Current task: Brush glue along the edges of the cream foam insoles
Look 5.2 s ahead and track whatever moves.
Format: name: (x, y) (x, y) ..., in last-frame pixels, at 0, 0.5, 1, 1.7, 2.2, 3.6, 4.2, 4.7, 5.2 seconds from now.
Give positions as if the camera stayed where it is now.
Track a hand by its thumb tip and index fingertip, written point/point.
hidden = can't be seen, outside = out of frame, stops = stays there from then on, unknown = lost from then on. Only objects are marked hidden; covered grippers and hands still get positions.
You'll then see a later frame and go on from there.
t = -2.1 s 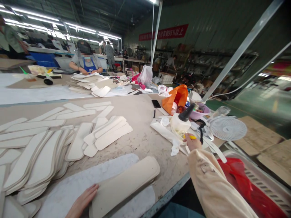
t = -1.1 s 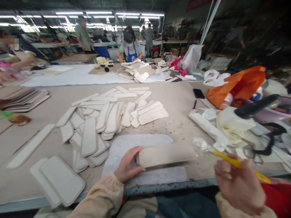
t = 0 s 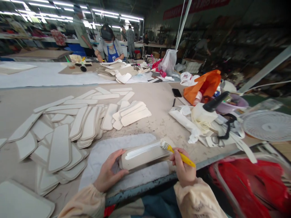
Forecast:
yellow glue brush: (178, 154) (159, 165) (156, 165) (188, 156) (164, 172) (145, 172) (145, 173) (178, 162) (158, 179)
right hand: (176, 150)/(173, 150) (159, 163)/(155, 161) (155, 164)/(151, 164) (187, 153)/(183, 153) (160, 172)/(158, 168) (143, 173)/(140, 168) (141, 175)/(138, 170) (174, 161)/(173, 156) (155, 180)/(152, 176)

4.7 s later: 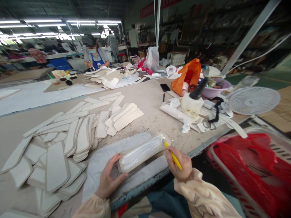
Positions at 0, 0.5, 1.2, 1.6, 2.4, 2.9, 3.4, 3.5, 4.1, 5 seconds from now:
yellow glue brush: (171, 154) (154, 174) (163, 165) (185, 147) (188, 143) (192, 138) (186, 139) (187, 137) (165, 137) (163, 136)
cream foam insole: (128, 119) (128, 119) (128, 119) (128, 119) (127, 118) (127, 115) (149, 144) (148, 144) (142, 151) (141, 151)
left hand: (125, 173)/(118, 154) (124, 172)/(118, 154) (123, 173)/(118, 156) (111, 160)/(113, 152) (121, 130)/(121, 125) (115, 123)/(115, 123) (121, 150)/(123, 152) (121, 150)/(123, 153) (121, 155)/(116, 162) (121, 162)/(118, 159)
right hand: (168, 153)/(166, 149) (151, 175)/(148, 172) (160, 166)/(157, 164) (186, 145)/(181, 144) (189, 142)/(183, 141) (189, 141)/(186, 136) (184, 140)/(182, 138) (185, 138)/(183, 138) (158, 139)/(161, 137) (158, 140)/(161, 137)

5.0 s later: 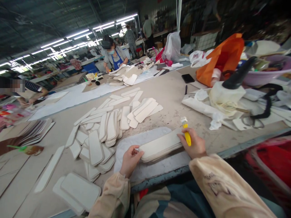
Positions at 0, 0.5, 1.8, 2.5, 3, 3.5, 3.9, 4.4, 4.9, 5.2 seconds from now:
yellow glue brush: (186, 131) (172, 139) (195, 139) (194, 142) (195, 142) (192, 142) (192, 144) (193, 145) (196, 145) (196, 145)
beige rounded backing piece: (163, 147) (163, 147) (161, 138) (162, 137) (158, 133) (158, 135) (159, 137) (160, 138) stops
cream foam insole: (162, 144) (164, 146) (170, 139) (165, 138) (163, 134) (161, 135) (160, 137) (159, 138) stops
left hand: (143, 151)/(140, 148) (144, 151)/(139, 148) (140, 118)/(139, 117) (154, 124)/(149, 120) (148, 124)/(144, 118) (148, 125)/(143, 119) (149, 125)/(145, 121) (148, 126)/(144, 123) (151, 131)/(149, 128) (151, 132)/(147, 129)
right hand: (179, 135)/(183, 132) (170, 145)/(169, 143) (187, 146)/(193, 143) (184, 145)/(192, 143) (186, 145)/(192, 143) (182, 145)/(190, 144) stops

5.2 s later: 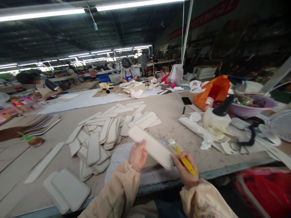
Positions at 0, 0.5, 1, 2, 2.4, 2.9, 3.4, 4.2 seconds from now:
yellow glue brush: (183, 157) (181, 159) (179, 160) (152, 156) (167, 153) (189, 154) (150, 175) (163, 157)
beige rounded backing piece: (152, 147) (116, 152) (92, 149) (99, 146) stops
cream foam insole: (152, 146) (116, 152) (92, 148) (99, 145) stops
left hand: (147, 139)/(144, 137) (116, 144)/(117, 141) (96, 139)/(94, 137) (140, 168)/(136, 151) stops

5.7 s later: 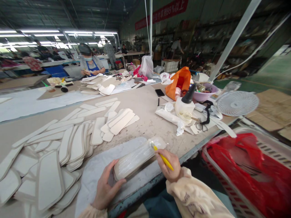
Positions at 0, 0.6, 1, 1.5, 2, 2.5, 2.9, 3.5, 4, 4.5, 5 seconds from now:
yellow glue brush: (161, 156) (162, 150) (165, 156) (169, 152) (168, 150) (166, 150) (170, 148) (172, 144) (164, 141) (160, 141) (160, 141)
cream foam insole: (122, 122) (122, 122) (122, 122) (122, 122) (122, 122) (122, 122) (123, 124) (143, 148) (141, 155) stops
left hand: (123, 178)/(116, 161) (122, 178)/(116, 161) (119, 181)/(113, 162) (112, 135)/(109, 131) (111, 130)/(110, 129) (119, 133)/(118, 129) (112, 127)/(113, 127) (115, 155)/(117, 155) (120, 161)/(120, 164) (116, 162)/(117, 162) (119, 171)/(116, 164)
right hand: (158, 156)/(155, 153) (159, 152)/(156, 150) (161, 157)/(159, 155) (166, 153)/(164, 150) (164, 151)/(162, 149) (163, 151)/(161, 150) (166, 150)/(165, 146) (168, 145)/(169, 141) (157, 142)/(162, 143) (153, 143)/(157, 142) (154, 143)/(157, 142)

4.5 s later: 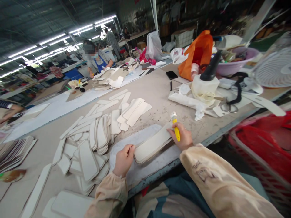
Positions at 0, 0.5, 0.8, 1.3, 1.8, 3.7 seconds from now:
yellow glue brush: (176, 127) (176, 127) (176, 126) (156, 146) (182, 125) (190, 127)
beige rounded backing piece: (156, 145) (156, 145) (156, 145) (156, 145) (153, 141) (154, 138)
cream foam insole: (155, 143) (155, 143) (154, 144) (155, 142) (152, 140) (154, 137)
left hand: (134, 147)/(135, 148) (138, 155)/(135, 149) (138, 156)/(135, 150) (140, 155)/(135, 151) (135, 151)/(131, 148) (130, 140)/(128, 136)
right hand: (168, 129)/(172, 128) (169, 129)/(173, 128) (169, 130)/(172, 127) (155, 155)/(156, 150) (174, 133)/(177, 128) (180, 131)/(187, 128)

